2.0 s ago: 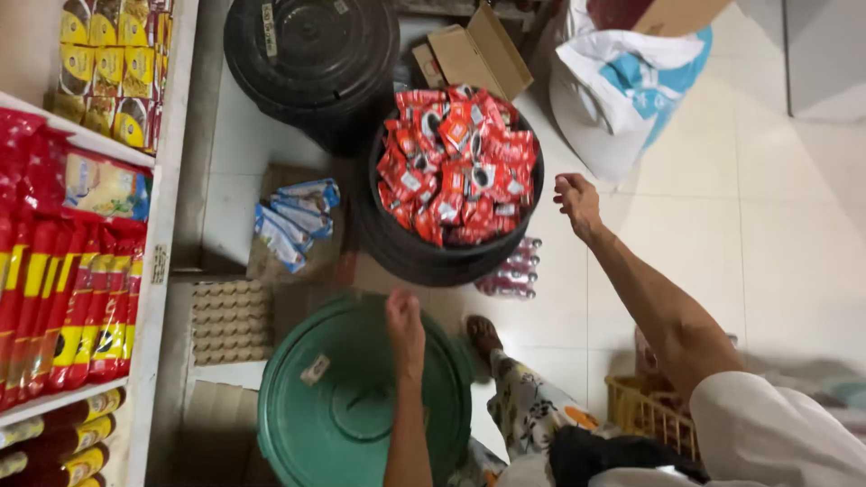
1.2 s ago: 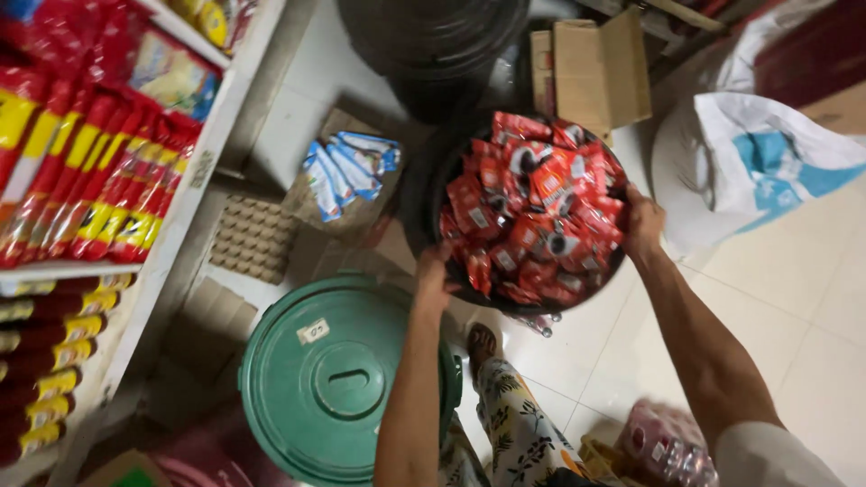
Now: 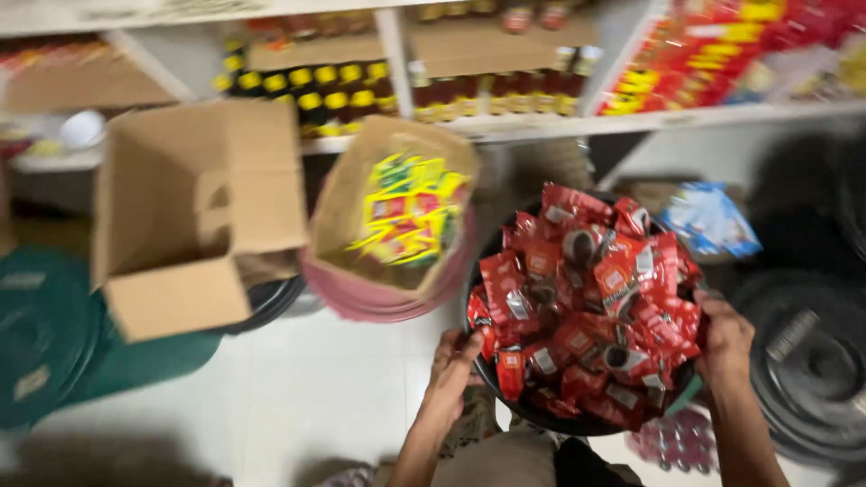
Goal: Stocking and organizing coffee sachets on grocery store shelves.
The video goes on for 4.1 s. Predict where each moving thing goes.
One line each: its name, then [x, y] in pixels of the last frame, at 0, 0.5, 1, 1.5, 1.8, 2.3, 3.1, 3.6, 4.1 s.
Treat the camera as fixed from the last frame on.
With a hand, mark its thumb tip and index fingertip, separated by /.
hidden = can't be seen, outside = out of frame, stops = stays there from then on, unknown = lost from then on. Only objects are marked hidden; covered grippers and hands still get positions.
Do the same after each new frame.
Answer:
black plastic basin: [586, 319] [413, 222] [315, 154] [262, 124] [265, 124] [214, 121] [222, 133] [219, 135] [216, 120]
pile of small red coffee sachets: [586, 308] [408, 212] [307, 144] [254, 113] [251, 113] [184, 112] [174, 130] [165, 126] [152, 120]
left hand: [478, 335]/[474, 331] [307, 302]/[314, 297] [221, 232]/[242, 239] [136, 172]/[164, 182] [148, 160]/[187, 180] [114, 89]/[116, 67] [174, 125]/[172, 117] [158, 128]/[157, 116] [207, 154]/[219, 154]
right hand: [719, 306]/[710, 309] [516, 148]/[511, 147] [390, 69]/[390, 67] [347, 69]/[350, 52] [332, 72]/[333, 50] [248, 53]/[260, 40] [177, 75]/[175, 45] [168, 66]/[170, 55] [164, 59]/[171, 58]

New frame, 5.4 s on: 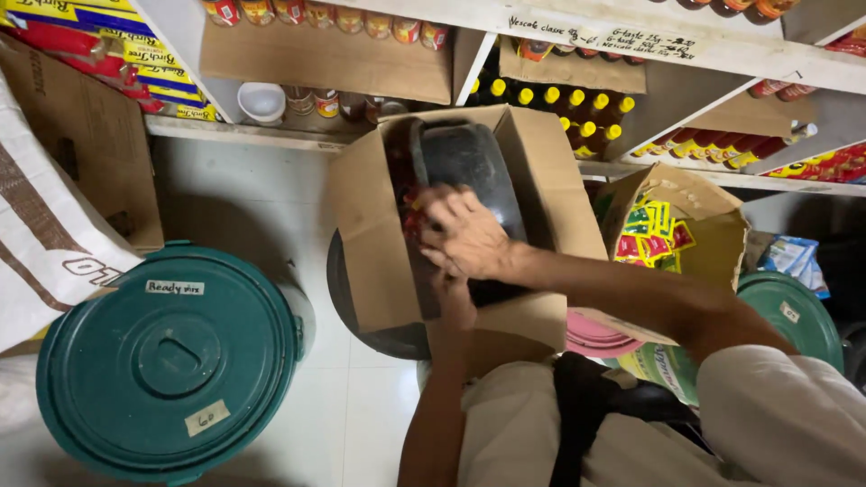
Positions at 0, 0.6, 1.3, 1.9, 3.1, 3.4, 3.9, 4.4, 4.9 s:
black plastic basin: [474, 196] [480, 230] [494, 199] [530, 187] [805, 112] [864, 233] [809, 292] [799, 287] outside
pile of small red coffee sachets: [410, 216] [415, 246] [426, 234] [444, 209] stops
red Great Taste Premium pouch: [477, 236] [477, 236] [477, 236] [477, 236] [477, 236] [477, 236] [477, 236] [477, 236] [443, 235]
left hand: [456, 260]/[447, 241] [509, 336]/[453, 298] [510, 335]/[472, 311] [515, 341]/[462, 295] [485, 338]/[452, 318] [502, 328]/[486, 306] [497, 323]/[479, 300] [413, 272]/[404, 261] [389, 260]/[371, 248]
right hand: [426, 255]/[426, 233] [432, 234]/[441, 217] [452, 218]/[463, 197] [487, 204]/[505, 185] [806, 168]/[845, 150] [833, 254]/outside [771, 314]/[794, 317] [756, 303]/[773, 302] [631, 256]/[628, 244]

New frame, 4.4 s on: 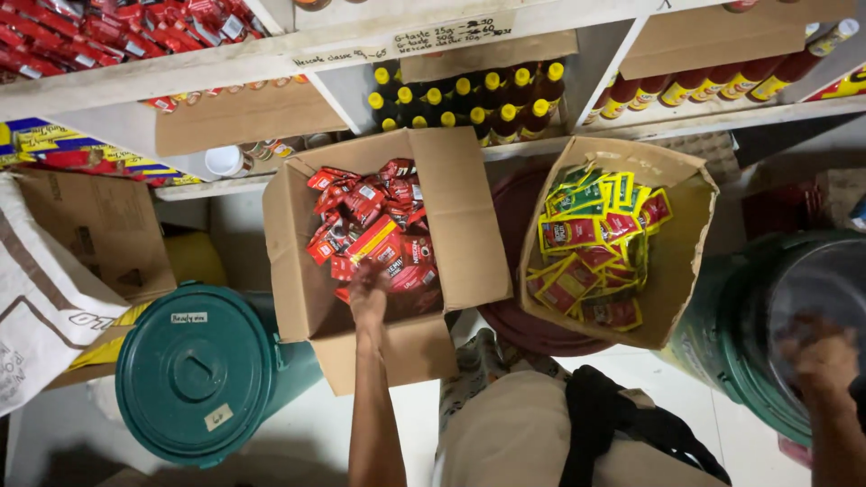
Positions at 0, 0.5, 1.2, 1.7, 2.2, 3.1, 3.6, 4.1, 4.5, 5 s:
black plastic basin: [825, 318] [865, 364] stops
red Great Taste Premium pouch: [388, 253] [384, 249] [399, 287] [319, 292] [295, 284] [295, 281] [302, 273] [295, 271] [306, 270] [332, 260]
left hand: [385, 273]/[377, 263] [370, 259]/[355, 248] [398, 320]/[398, 303] [328, 314]/[310, 305] [305, 318]/[291, 322] [301, 310]/[288, 313] [312, 300]/[304, 299] [314, 304]/[303, 303] [325, 304]/[315, 293] [339, 289]/[335, 275]
right hand: [784, 326]/[809, 326] [567, 280]/[564, 267] [442, 264]/[429, 243] [365, 272]/[357, 258] [359, 259]/[356, 231] [458, 234]/[479, 219] [473, 230]/[486, 226] [457, 235]/[468, 219] [441, 260]/[462, 237] [398, 300]/[425, 272]

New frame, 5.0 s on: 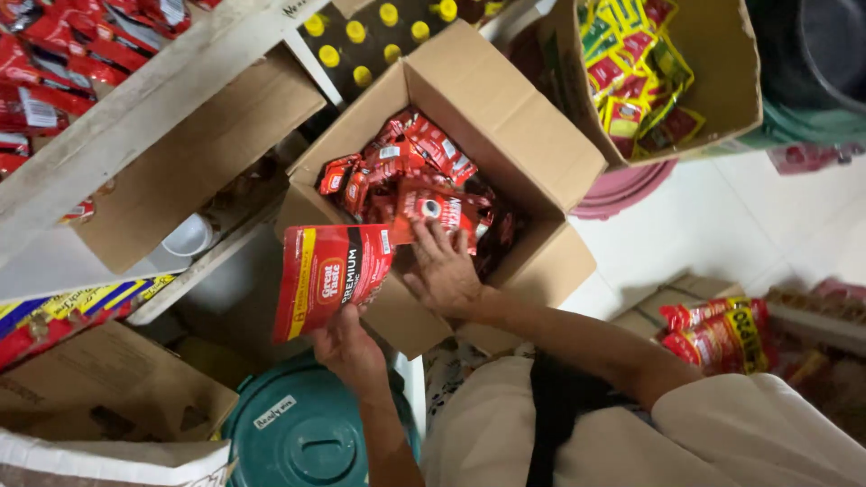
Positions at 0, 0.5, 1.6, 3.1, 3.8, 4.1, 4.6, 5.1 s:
red Great Taste Premium pouch: [334, 280] [344, 271] [336, 254] [341, 250] [371, 251] [385, 238] [392, 253] [359, 216]
red Nescafe Classic pouch: [440, 214] [413, 212] [429, 194] stops
left hand: [348, 308]/[335, 298] [354, 302]/[346, 294] [345, 284]/[333, 272] [350, 283]/[337, 273] [369, 286]/[360, 276] [380, 283]/[371, 278] [336, 274]/[334, 246] [291, 217]/[297, 189]
right hand: [408, 283]/[416, 239] [408, 282]/[402, 264] [497, 185]/[497, 190] [626, 220]/[639, 208] [570, 214]/[571, 203] [490, 249]/[488, 218] [463, 249]/[456, 242] [427, 231]/[427, 222]

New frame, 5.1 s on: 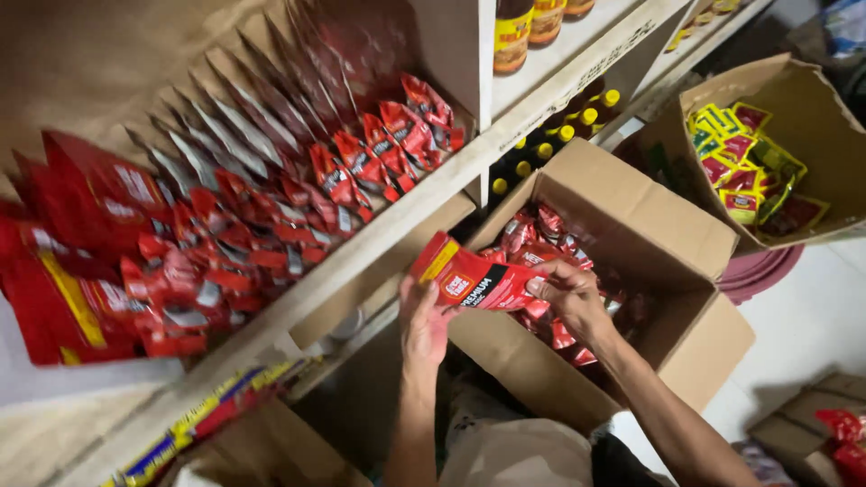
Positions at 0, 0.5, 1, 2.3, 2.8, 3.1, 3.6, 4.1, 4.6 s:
red Great Taste Premium pouch: [476, 280] [459, 279] [522, 294] [419, 278] [406, 282] [429, 277] [445, 231] [423, 224] [444, 195]
left hand: [428, 286]/[426, 267] [446, 299]/[398, 254] [495, 305]/[482, 302] [392, 264]/[375, 284] [385, 266]/[367, 284] [405, 260]/[397, 272] [441, 262]/[427, 229] [421, 258]/[406, 217] [447, 260]/[436, 229]
right hand: [532, 285]/[530, 277] [517, 280]/[514, 274] [559, 276]/[557, 270] [465, 274]/[462, 263] [433, 290]/[431, 273] [453, 282]/[454, 267] [478, 242]/[473, 236] [458, 278]/[456, 253] [473, 251]/[474, 230]

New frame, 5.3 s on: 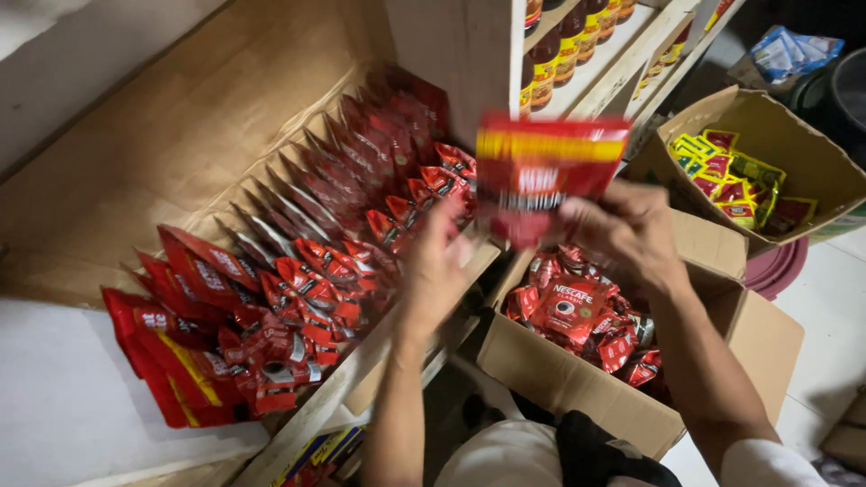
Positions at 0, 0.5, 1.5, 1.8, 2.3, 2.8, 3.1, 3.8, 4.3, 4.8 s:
red Great Taste Premium pouch: [544, 179] [460, 35] [399, 28] [397, 23] [393, 34] [380, 42] [398, 29] [386, 21] [397, 63] hidden
left hand: [459, 236]/[452, 194] [430, 106]/[421, 89] [404, 112]/[405, 84] [404, 110]/[406, 80] [409, 124]/[406, 91] [409, 119]/[401, 93] [430, 86]/[414, 48] [403, 81]/[398, 57] [413, 87]/[390, 54] [512, 179]/[492, 145]
right hand: [566, 209]/[560, 197] [506, 105]/[513, 87] [434, 84]/[436, 60] [433, 85]/[436, 59] [432, 83]/[437, 59] [470, 115]/[461, 85] [499, 144]/[491, 124] [537, 203]/[533, 196] [598, 229]/[596, 223] [572, 311]/[583, 319]

